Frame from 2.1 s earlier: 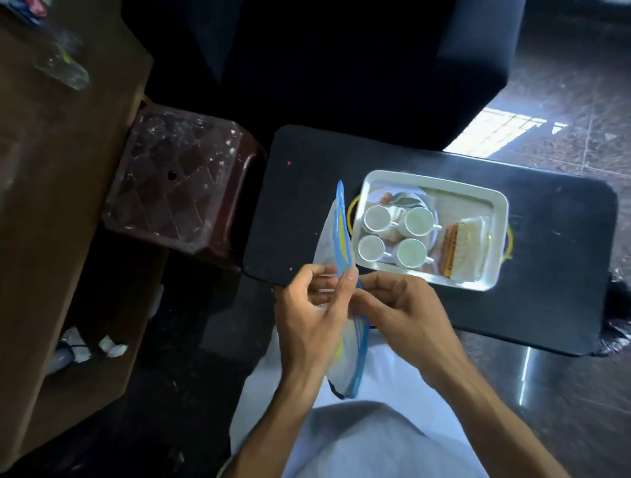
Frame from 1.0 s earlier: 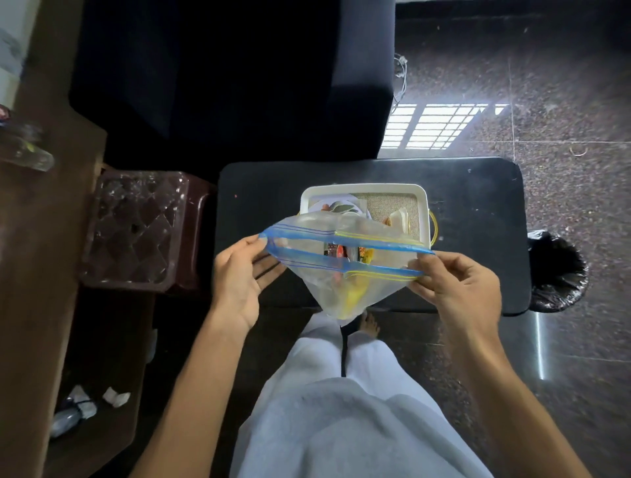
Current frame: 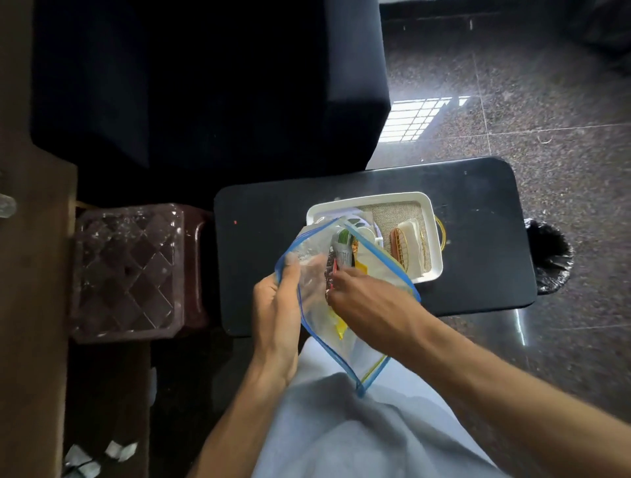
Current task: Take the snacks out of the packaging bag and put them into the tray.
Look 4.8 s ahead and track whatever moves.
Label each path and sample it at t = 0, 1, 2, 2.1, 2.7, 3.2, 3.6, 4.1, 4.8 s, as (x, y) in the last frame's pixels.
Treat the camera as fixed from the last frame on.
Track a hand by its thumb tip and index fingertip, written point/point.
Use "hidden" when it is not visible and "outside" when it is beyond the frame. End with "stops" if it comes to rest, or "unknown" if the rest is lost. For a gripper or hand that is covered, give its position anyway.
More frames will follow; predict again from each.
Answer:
clear zip bag with blue seal: (340, 306) (267, 302) (420, 298) (439, 298) (492, 301) (504, 297) (518, 306) (514, 279) (479, 243)
brown Mixture snack packet: (330, 274) (286, 315) (528, 225) (516, 223) (486, 236) (520, 232) stops
green snack packet: (343, 246) (268, 277) hidden hidden hidden hidden hidden hidden (542, 168)
yellow Zoff soya chunks packet: (342, 317) (282, 281) (442, 291) (461, 291) (507, 290) (508, 300) (522, 314) (525, 299) (479, 243)
left hand: (293, 256)/(322, 260) (223, 273)/(254, 269) (370, 281)/(387, 275) (396, 284)/(401, 279) (450, 290)/(446, 283) (455, 279)/(464, 272) (467, 279)/(478, 276) (462, 271)/(482, 259) (440, 249)/(439, 237)
right hand: (342, 301)/(327, 291) (311, 306)/(289, 296) (559, 215)/(534, 224) (542, 214)/(527, 223) (508, 238)/(514, 238) (520, 303)/(505, 311) (479, 287)/(472, 285) (467, 282)/(459, 280) (557, 160)/(544, 164)

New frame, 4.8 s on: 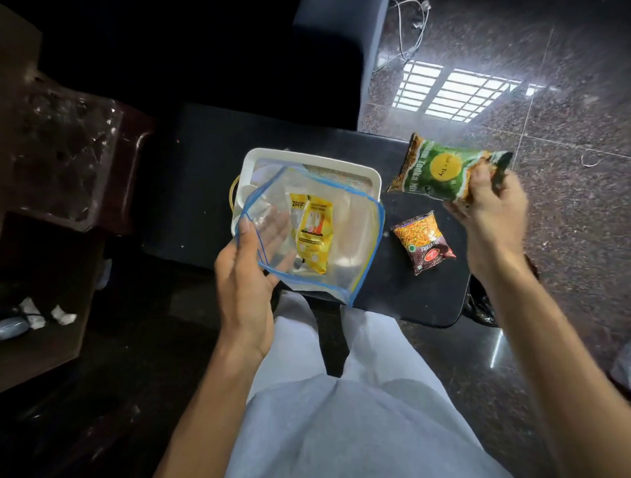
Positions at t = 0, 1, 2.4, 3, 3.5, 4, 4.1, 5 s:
clear zip bag with blue seal: (314, 232) (336, 225) (313, 285) (317, 295) (306, 243) (292, 265) (291, 268) (338, 267)
green snack packet: (449, 171) (418, 204) stops
yellow Zoff soya chunks packet: (314, 232) (333, 211) (294, 280) (294, 297) (240, 339) (474, 176) (448, 212) (405, 248)
left hand: (246, 220)/(273, 210) (277, 204)/(299, 195) (249, 230)/(278, 218) (265, 241)/(291, 227) (270, 244)/(296, 236) (228, 238)/(259, 224) (227, 241)/(259, 224) (284, 235)/(307, 225)
right hand: (479, 167)/(470, 169) (424, 186)/(418, 180) (306, 257)/(307, 256) (305, 265)/(314, 255) (287, 288)/(286, 285) (529, 131)/(536, 140) (474, 174)/(485, 178) (397, 225)/(406, 201)

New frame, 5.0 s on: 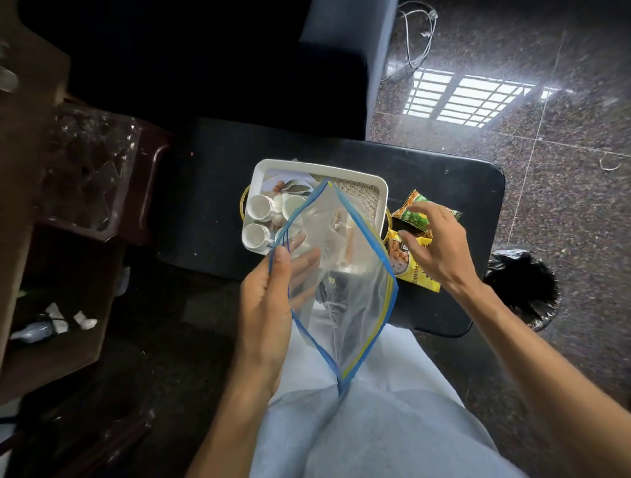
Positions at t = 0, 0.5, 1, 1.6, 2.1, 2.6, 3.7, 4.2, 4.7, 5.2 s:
clear zip bag with blue seal: (337, 276) (321, 246) (336, 192) (341, 230) (411, 257) (460, 241) (536, 300) (502, 287) stops
yellow Zoff soya chunks packet: (412, 260) (412, 260) (412, 260) (412, 260) (412, 260) (412, 260) (412, 260) (412, 260) (412, 260) (437, 253)
left hand: (284, 245)/(307, 235) (309, 222)/(334, 219) (262, 226)/(254, 199) (335, 230)/(337, 211) (418, 245)/(420, 230) (468, 236)/(460, 231) (511, 256)/(516, 245) (475, 244)/(484, 234) (424, 244)/(433, 225) (413, 269)/(425, 237)
right hand: (401, 234)/(410, 209) (311, 274)/(334, 203) (346, 197)/(356, 183) (329, 244)/(350, 238) (420, 259)/(426, 222) (458, 260)/(485, 237) (534, 296)/(553, 303) (524, 283)/(544, 288) (455, 280)/(466, 270) (427, 275)/(428, 272)

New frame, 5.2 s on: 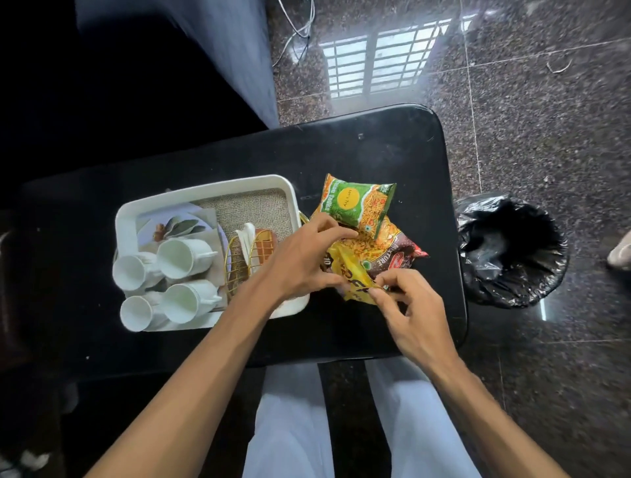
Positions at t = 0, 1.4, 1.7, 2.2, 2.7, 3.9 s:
green snack packet: (355, 204) (355, 204) (355, 204) (355, 204) (358, 203) (307, 184)
yellow Zoff soya chunks packet: (350, 271) (140, 207) stops
left hand: (352, 287)/(356, 235) (100, 207)/(103, 202) (100, 211)/(104, 205) (88, 203)/(85, 185) (321, 190)/(331, 180) (288, 194)/(278, 145)
right hand: (373, 290)/(373, 286) (143, 209)/(158, 189) (145, 211)/(163, 188) (207, 200)/(225, 178) (387, 212)/(421, 189) (296, 181)/(308, 117)

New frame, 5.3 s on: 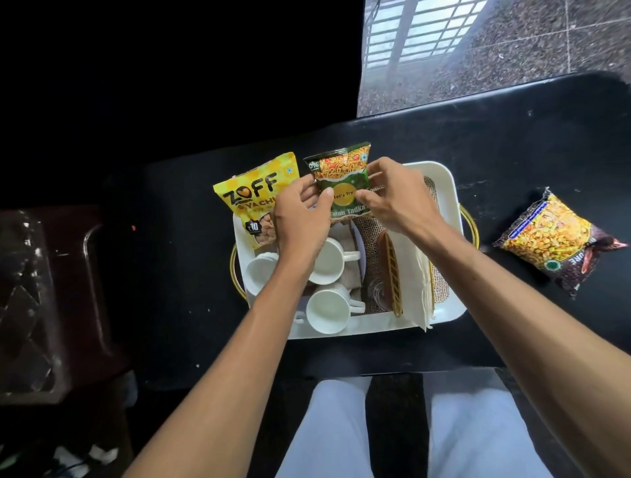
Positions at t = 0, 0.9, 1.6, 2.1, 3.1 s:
brown Mixture snack packet: (555, 241) (563, 248) (539, 237) (524, 218) (402, 174)
left hand: (327, 190)/(310, 171) (582, 217)/(604, 193) (568, 242)/(572, 195) (546, 238)/(520, 205) (380, 177)/(372, 176)
right hand: (354, 190)/(366, 171) (589, 273)/(611, 240) (576, 261)/(601, 219) (572, 239)/(596, 211) (428, 183)/(436, 168)

